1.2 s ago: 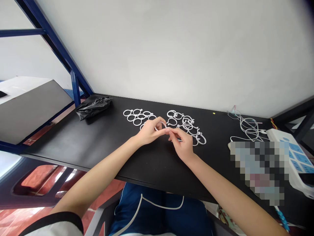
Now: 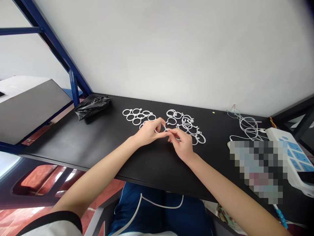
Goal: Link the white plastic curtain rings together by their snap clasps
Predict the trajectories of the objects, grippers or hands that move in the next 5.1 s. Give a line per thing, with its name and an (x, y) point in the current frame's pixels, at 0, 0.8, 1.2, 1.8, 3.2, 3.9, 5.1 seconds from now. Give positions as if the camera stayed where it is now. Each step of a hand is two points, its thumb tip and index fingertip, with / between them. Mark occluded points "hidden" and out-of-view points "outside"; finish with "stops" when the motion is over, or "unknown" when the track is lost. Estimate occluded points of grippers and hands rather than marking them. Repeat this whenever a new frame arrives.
white plastic curtain ring: (172, 121) (172, 122) (168, 127) (171, 124) (167, 129) (167, 130) (163, 126)
left hand: (170, 134)/(164, 128) (166, 137)/(161, 129) (167, 135)/(161, 127) (168, 135)/(168, 120) (171, 135)/(171, 126) (172, 136)/(171, 129) (168, 128)/(165, 121)
right hand: (169, 133)/(166, 132) (170, 130)/(168, 128) (171, 132)/(168, 134) (172, 130)/(170, 122) (172, 131)/(168, 127) (172, 131)/(169, 130) (173, 130)/(172, 127)

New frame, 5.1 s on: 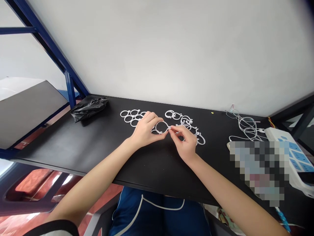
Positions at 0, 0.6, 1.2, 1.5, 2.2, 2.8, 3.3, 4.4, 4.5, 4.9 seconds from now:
left hand: (166, 129)/(164, 123) (166, 133)/(165, 123) (169, 135)/(163, 126) (170, 137)/(167, 123) (169, 134)/(163, 129) stops
right hand: (171, 131)/(170, 129) (171, 131)/(169, 131) (170, 132)/(170, 132) (172, 133)/(171, 132) (172, 133)/(170, 133) (171, 133)/(169, 132) (171, 134)/(170, 134) stops

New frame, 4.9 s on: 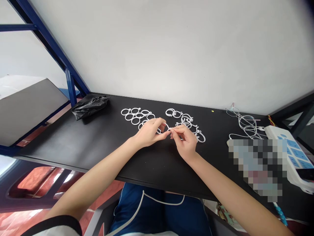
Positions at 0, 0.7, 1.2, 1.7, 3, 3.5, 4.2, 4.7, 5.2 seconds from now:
white plastic curtain ring: (170, 113) (170, 113) (170, 113) (170, 113) (170, 113) (171, 113) (170, 120) (170, 121) (171, 123)
left hand: (170, 132)/(165, 128) (171, 135)/(166, 124) (171, 134)/(166, 123) (170, 132)/(165, 126) (178, 154)/(175, 146) (170, 131)/(168, 131) (168, 124)/(170, 116) (170, 126)/(171, 117) (170, 126)/(173, 118)
right hand: (172, 132)/(171, 133) (181, 129)/(175, 125) (174, 129)/(172, 126) (171, 132)/(169, 130) (176, 114)/(174, 113) (172, 116)/(169, 117) (172, 124)/(177, 123) (182, 119)/(181, 119) (174, 121)/(172, 121)

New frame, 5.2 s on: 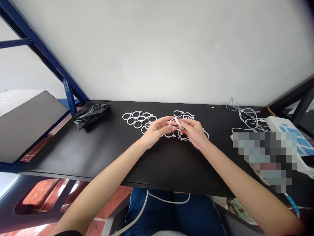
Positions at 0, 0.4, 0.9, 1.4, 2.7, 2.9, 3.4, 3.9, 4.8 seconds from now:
white plastic curtain ring: (174, 123) (187, 121) (174, 124) (165, 127) (167, 125) (166, 128) (163, 130) (162, 131) (163, 127)
left hand: (174, 126)/(175, 118) (169, 120)/(170, 119) (174, 124)/(173, 117) (165, 118)/(167, 124) (175, 131)/(173, 121) (171, 124)/(172, 124) (160, 120)/(166, 132) (160, 120)/(167, 131) (170, 126)/(171, 126)
right hand: (177, 121)/(174, 121) (186, 119)/(186, 120) (177, 126)/(174, 121) (168, 135)/(168, 130) (175, 131)/(172, 129) (173, 133)/(170, 132) (169, 137)/(165, 136) (170, 137)/(167, 137) (178, 122)/(178, 120)

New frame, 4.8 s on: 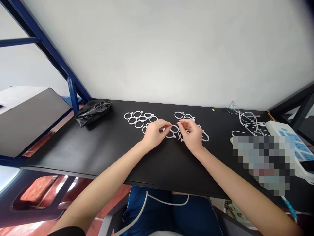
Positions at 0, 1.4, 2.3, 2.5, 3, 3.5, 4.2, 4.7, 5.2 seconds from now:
white plastic curtain ring: (179, 115) (174, 121) (172, 123) (172, 124) (170, 125) (170, 123) (172, 126) (172, 127) (173, 129)
left hand: (171, 127)/(172, 127) (171, 130)/(171, 125) (173, 122)/(177, 126) (172, 120)/(176, 126) (171, 121)/(172, 125) (174, 122)/(171, 122) (176, 127)/(173, 125) (177, 129)/(177, 122) (179, 128)/(178, 131)
right hand: (179, 124)/(179, 122) (175, 128)/(171, 128) (174, 130)/(169, 131) (174, 130)/(168, 132) (180, 128)/(176, 130) (182, 126)/(178, 125) (181, 126)/(178, 124) (179, 126)/(177, 124) (180, 128)/(179, 123)

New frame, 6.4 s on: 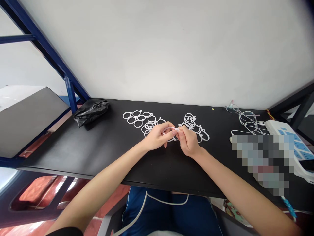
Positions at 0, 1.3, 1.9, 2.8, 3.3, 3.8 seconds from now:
right hand: (179, 131)/(176, 136) (179, 132)/(178, 138) (180, 131)/(179, 139) (179, 132)/(178, 140) (183, 129)/(180, 137) (185, 128)/(183, 137)

